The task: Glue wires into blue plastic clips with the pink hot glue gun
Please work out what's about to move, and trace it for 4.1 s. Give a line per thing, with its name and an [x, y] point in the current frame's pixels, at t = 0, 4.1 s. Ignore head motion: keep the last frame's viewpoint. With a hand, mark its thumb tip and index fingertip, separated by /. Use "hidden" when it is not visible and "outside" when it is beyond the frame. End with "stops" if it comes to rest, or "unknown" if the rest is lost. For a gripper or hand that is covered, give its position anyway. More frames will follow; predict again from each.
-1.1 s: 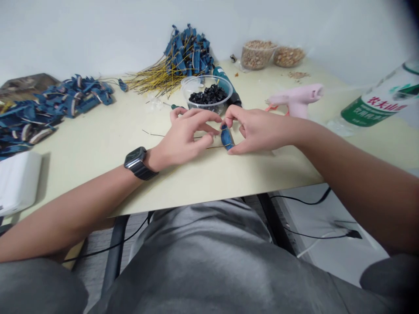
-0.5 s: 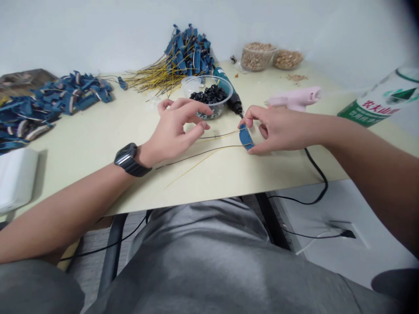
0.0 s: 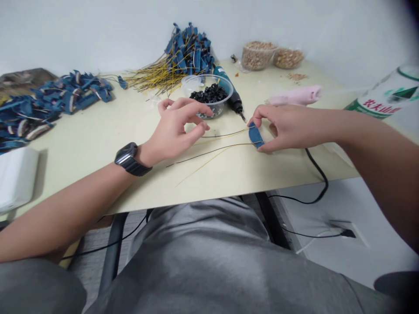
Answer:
left hand: [208, 128]/[213, 121] [105, 54]/[119, 76]

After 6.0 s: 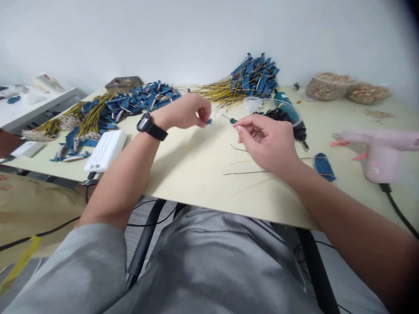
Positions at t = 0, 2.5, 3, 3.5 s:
blue plastic clip: [209, 122] [215, 142] stops
left hand: [199, 124]/[201, 121] [29, 70]/[13, 48] unknown
right hand: [239, 130]/[233, 131] [232, 142]/[227, 143] [231, 142]/[226, 146] [231, 142]/[226, 146]

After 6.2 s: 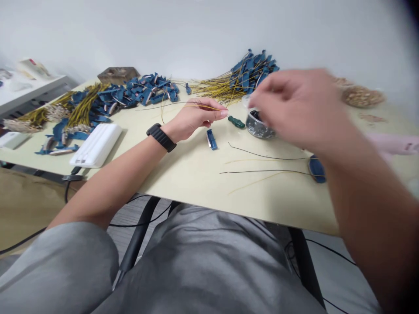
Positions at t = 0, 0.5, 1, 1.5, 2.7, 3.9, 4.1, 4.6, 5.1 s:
yellow and black wire pair: [187, 103] [194, 106] [190, 128] [194, 134] [188, 138] [185, 141] [186, 141] [187, 141] [189, 142]
left hand: [229, 114]/[221, 114] [236, 119]/[223, 122] [210, 86]/[189, 108] [211, 135]/[207, 131] [214, 138]/[210, 139] [210, 141]/[205, 142] [211, 139]/[205, 142] [212, 141]/[206, 142] [216, 142]/[210, 142]
right hand: [242, 109]/[241, 113] [233, 124]/[231, 130] [225, 133]/[224, 138] [224, 136]/[221, 141] stops

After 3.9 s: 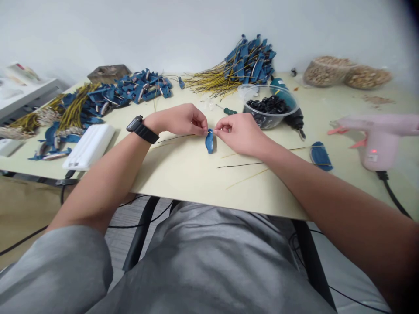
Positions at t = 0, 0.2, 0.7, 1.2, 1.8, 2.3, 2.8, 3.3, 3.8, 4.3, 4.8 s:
blue plastic clip: [210, 141] [210, 141] [210, 141] [210, 141] [210, 141] [210, 141] [210, 141] [214, 142] [214, 138] [220, 120] [225, 118]
left hand: [205, 135]/[201, 137] [207, 133]/[201, 137] [208, 135]/[201, 137] [212, 136]/[206, 137] [212, 137]/[208, 138] [215, 132]/[203, 137] [214, 134]/[206, 139] [216, 141]/[212, 131] [218, 156]/[213, 133] [217, 139]/[224, 112] [225, 142]/[229, 107]
right hand: [217, 131]/[214, 134] [217, 131]/[214, 135] [217, 131]/[214, 135] [220, 130]/[216, 134] [220, 131]/[217, 134] [220, 131]/[217, 134] [220, 132]/[218, 136] [219, 133]/[219, 137] [223, 129]/[221, 132] [230, 113]/[229, 119] [232, 108]/[233, 113]

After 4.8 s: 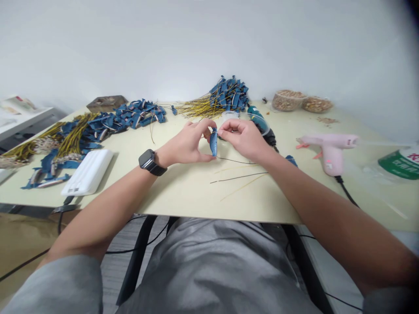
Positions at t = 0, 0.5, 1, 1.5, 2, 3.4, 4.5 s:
blue plastic clip: [213, 143] [215, 142] [214, 137] [219, 133] [219, 135] [222, 135] [224, 134]
yellow and black wire pair: hidden hidden hidden [186, 165] [190, 163] [198, 174] [200, 172]
left hand: [216, 160]/[216, 132] [220, 158]/[215, 133] [218, 154]/[213, 136] [218, 139]/[212, 134] [223, 133]/[210, 147] [223, 138]/[210, 134] [224, 137]/[218, 128]
right hand: [218, 133]/[219, 136] [215, 130]/[219, 131] [213, 139]/[215, 134] [217, 136]/[217, 132] [216, 136]/[215, 131] [220, 131]/[211, 129] [218, 130]/[219, 123]

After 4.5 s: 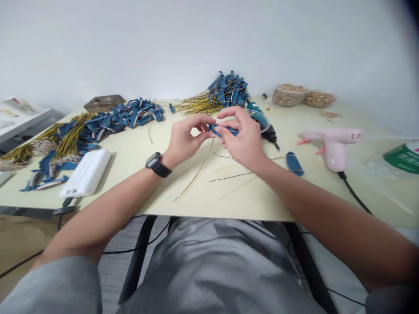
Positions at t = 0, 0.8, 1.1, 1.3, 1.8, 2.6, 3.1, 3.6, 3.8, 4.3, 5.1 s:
blue plastic clip: [222, 131] [223, 131] [223, 132] [222, 133] [227, 134] [230, 136] [237, 140] [239, 143] [236, 140] [225, 130] [220, 130]
yellow and black wire pair: [199, 171] [198, 176] [200, 175] [201, 174] [203, 177] [205, 178] [204, 178] [204, 179] [205, 180] [228, 174] [221, 176]
left hand: [223, 134]/[216, 125] [225, 141]/[216, 126] [224, 138]/[215, 127] [227, 141]/[217, 128] [227, 146]/[225, 128] [229, 148]/[226, 128] [231, 152]/[235, 137] [232, 156]/[240, 146] [232, 154]/[236, 136] [223, 133]/[218, 121] [218, 130]/[216, 122]
right hand: [216, 127]/[217, 120] [214, 131]/[216, 121] [214, 129]/[216, 122] [217, 121]/[218, 122] [229, 116]/[231, 123] [230, 112]/[233, 123] [239, 106]/[235, 126] [242, 106]/[234, 130] [236, 107]/[232, 126] [219, 107]/[227, 125] [208, 131]/[217, 123]

